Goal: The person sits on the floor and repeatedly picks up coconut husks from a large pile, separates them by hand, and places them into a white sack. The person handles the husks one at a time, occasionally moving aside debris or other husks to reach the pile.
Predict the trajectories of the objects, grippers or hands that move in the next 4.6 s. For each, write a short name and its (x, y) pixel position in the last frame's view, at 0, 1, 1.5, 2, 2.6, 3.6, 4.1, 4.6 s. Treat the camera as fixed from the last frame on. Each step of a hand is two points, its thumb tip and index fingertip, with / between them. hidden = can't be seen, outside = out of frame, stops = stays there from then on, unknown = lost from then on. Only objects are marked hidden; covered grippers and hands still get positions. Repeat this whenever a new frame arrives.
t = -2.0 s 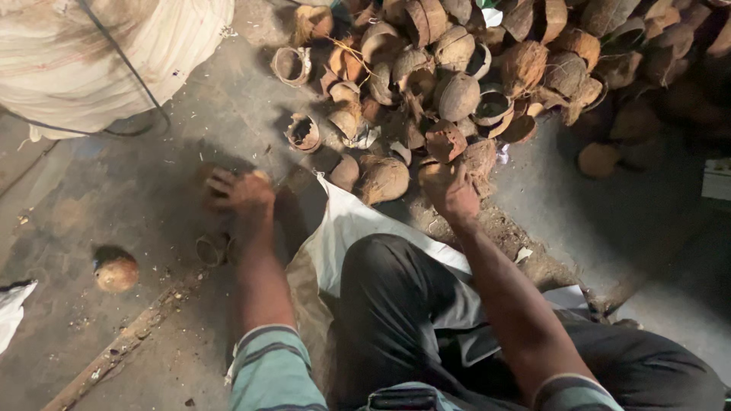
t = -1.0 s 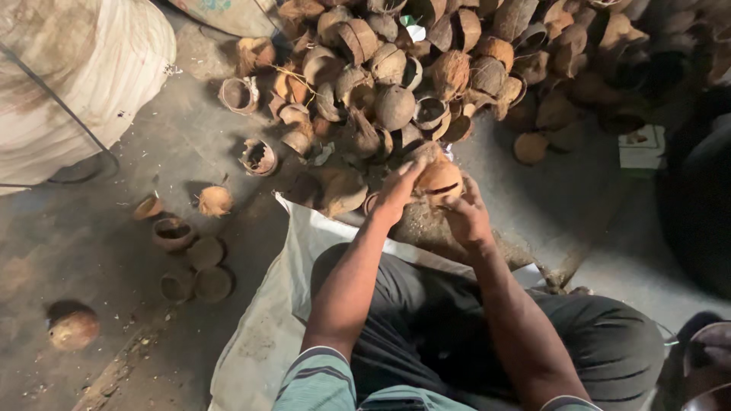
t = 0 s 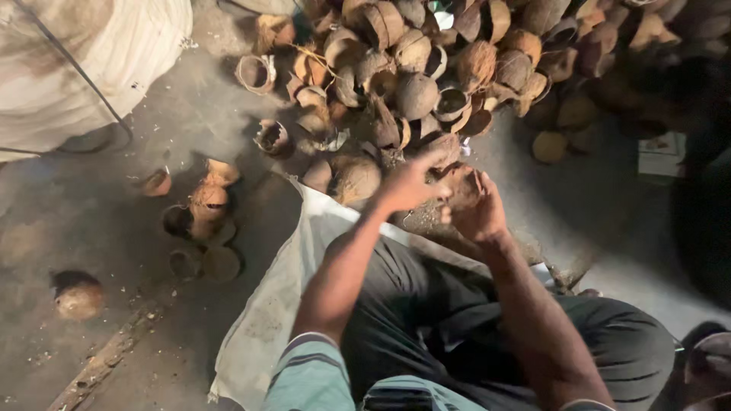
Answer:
jagged coconut shell cup: (272, 138) (284, 143) (317, 134) (260, 208) stops
cone-shaped brown coconut shell: (316, 176) (316, 176) (316, 176) (325, 166) (251, 154) (285, 155) stops
large tan coconut husk: (356, 179) (356, 179) (356, 179) (356, 179) (379, 177) (454, 185) (469, 170) (300, 162)
left hand: (446, 190)/(442, 152) (303, 143)/(278, 135) (319, 151)/(309, 138) (336, 167)/(330, 157) (379, 195)/(366, 150) (463, 178)/(463, 174) (447, 165)/(471, 148) (341, 172)/(313, 139)
right hand: (485, 173)/(455, 173) (478, 195)/(475, 192) (460, 199)/(461, 192) (455, 198)/(455, 190) (458, 202)/(459, 194) (476, 202)/(478, 169) outside (546, 195)/(568, 165)

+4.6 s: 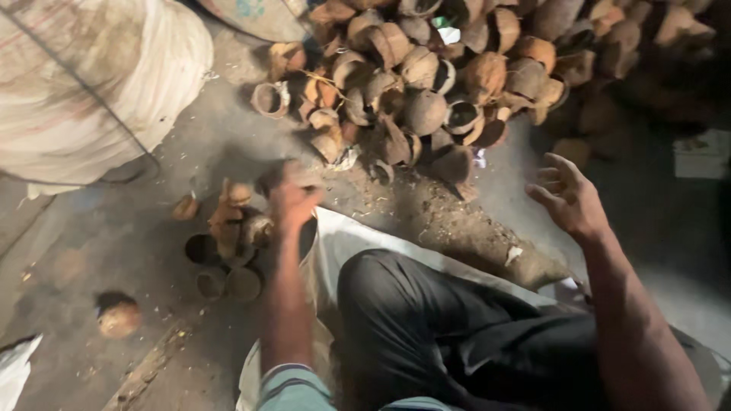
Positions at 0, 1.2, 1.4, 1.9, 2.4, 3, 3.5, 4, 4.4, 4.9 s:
large tan coconut husk: (291, 180) (206, 250) (206, 250) (206, 250) (206, 250) hidden hidden hidden hidden hidden
tufted brown coconut husk: (453, 167) (453, 167) (453, 167) (453, 167) (453, 167) (453, 167) (453, 167) (453, 167) (453, 167) (439, 179)
left hand: (328, 186)/(298, 158) (401, 144)/(384, 149) (395, 156)/(386, 161) (386, 153)/(382, 165) (378, 173)/(372, 173) (274, 168)/(256, 152) (285, 193)/(258, 174) (359, 157)/(342, 146) (361, 157)/(358, 152) (432, 175)/(427, 172)
right hand: (530, 188)/(549, 157) (499, 177)/(490, 181) (486, 180)/(477, 181) (486, 177)/(478, 176) (451, 190)/(450, 192) (374, 231)/(373, 210) (439, 240)/(440, 222) (426, 242)/(428, 223) (439, 199)/(459, 164) (441, 202)/(464, 167)

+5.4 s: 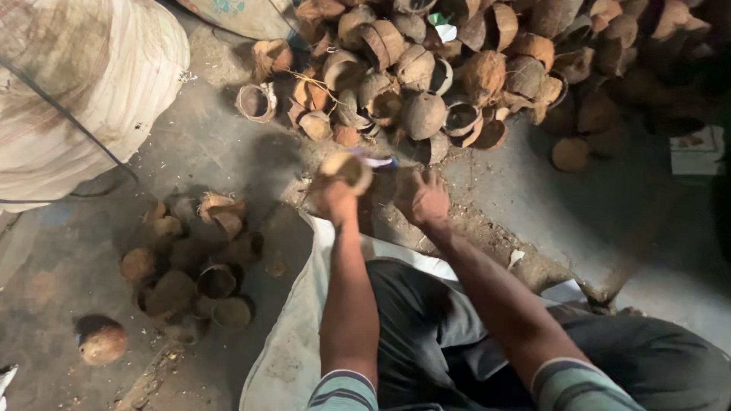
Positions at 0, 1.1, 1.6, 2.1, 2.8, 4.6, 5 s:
round grey-brown coconut shell: (424, 115) (419, 193) (378, 190) (360, 207) hidden hidden hidden
orange fibrous coconut husk: (483, 76) (483, 76) (483, 76) (483, 76) (483, 76) (483, 76) (493, 118)
left hand: (333, 183)/(324, 182) (422, 193)/(414, 165) (372, 200)/(364, 175) (375, 199)/(359, 182) (428, 163)/(414, 157) (329, 188)/(278, 194) (444, 171)/(436, 165)
right hand: (391, 201)/(400, 171) (451, 213)/(449, 195) (419, 195)/(422, 181) (396, 179)/(409, 147) (443, 181)/(449, 169) (376, 159)/(395, 118) (480, 138)/(515, 105)

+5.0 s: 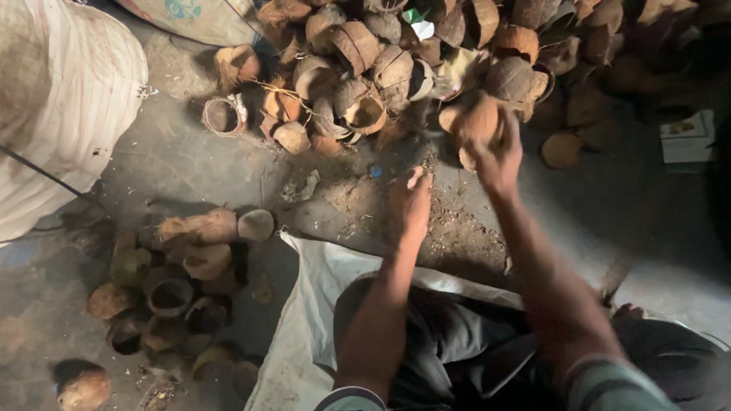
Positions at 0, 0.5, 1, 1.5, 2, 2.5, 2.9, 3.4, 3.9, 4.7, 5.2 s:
orange fibrous coconut husk: (477, 120) (412, 186) (425, 178) (432, 187) (312, 202) (170, 308) stops
grey fibrous coconut shell: (509, 79) (509, 79) (494, 64) (482, 189) (434, 229) hidden hidden hidden hidden hidden hidden
small round brown coconut shell: (561, 150) (561, 150) (561, 150) (561, 150) (561, 150) (561, 150) (573, 167) (588, 190) (569, 178) hidden hidden
reddish coconut half shell: (471, 158) (471, 158) (471, 158) (471, 158) (471, 158) (496, 173) hidden hidden hidden hidden hidden
left hand: (431, 176)/(422, 169) (419, 170)/(401, 160) (436, 172)/(409, 156) (431, 172)/(415, 161) (319, 181)/(315, 179) (441, 204)/(413, 183) (466, 207)/(452, 192) (454, 199)/(443, 195) (450, 194)/(440, 182) (462, 215)/(437, 184) (460, 210)/(436, 175)
right hand: (465, 139)/(497, 103) (483, 111)/(492, 91) (486, 93)/(487, 80) (504, 185)/(482, 168) (443, 203)/(429, 191) (487, 166)/(515, 151) (593, 123)/(594, 125) (515, 165)/(515, 154) (514, 171)/(513, 154) (485, 162)/(491, 140) (512, 180)/(519, 170)

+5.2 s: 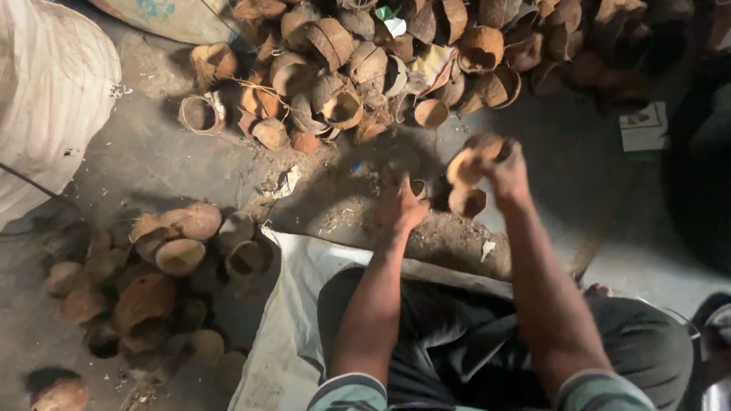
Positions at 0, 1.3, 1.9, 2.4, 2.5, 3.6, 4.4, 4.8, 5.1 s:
smooth brown coconut shell cup: hidden hidden hidden (438, 134) (442, 135) (479, 145) stops
stringy orange coconut husk: hidden hidden hidden hidden hidden (426, 210) (426, 210) (441, 213) (452, 210)
left hand: (427, 200)/(403, 168) (262, 107)/(231, 96) (263, 72)/(248, 67) (431, 157)/(427, 127) (435, 159)/(434, 128) (355, 157)/(329, 141) (347, 183)/(353, 188) (408, 209)/(395, 209) (431, 213)/(412, 199)
right hand: (471, 168)/(477, 159) (462, 267)/(452, 244) (464, 293)/(436, 271) (454, 283)/(438, 262) (453, 283)/(437, 263) (455, 280)/(442, 257) (432, 216)/(435, 215) (403, 270)/(393, 257) (468, 215)/(486, 191)

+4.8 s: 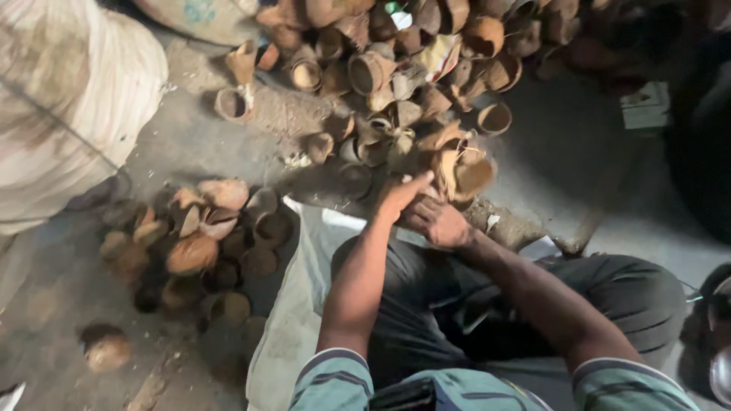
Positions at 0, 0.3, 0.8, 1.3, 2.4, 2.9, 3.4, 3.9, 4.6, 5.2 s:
pale tufted coconut husk: (402, 148) (402, 148) (402, 148) (402, 148) (402, 148) (402, 148) (402, 148) (454, 162) (289, 190) (235, 251)
stringy orange coconut husk: (455, 160) (465, 159) (461, 161) (385, 176) (218, 221) stops
left hand: (427, 172)/(415, 177) (448, 174)/(431, 167) (438, 187)/(439, 175) (354, 173)/(358, 169) (355, 164)/(350, 130) (325, 173)/(322, 162) (173, 226)/(147, 210) (358, 135)/(354, 112) (239, 160)/(220, 144) (408, 134)/(418, 107)
right hand: (419, 229)/(410, 216) (484, 177)/(502, 153) (485, 157)/(497, 151) (443, 180)/(453, 158) (423, 218)/(418, 209) (432, 180)/(433, 172) (363, 176)/(380, 148) (474, 153)/(448, 142) (349, 167)/(345, 169) (489, 126)/(516, 114)

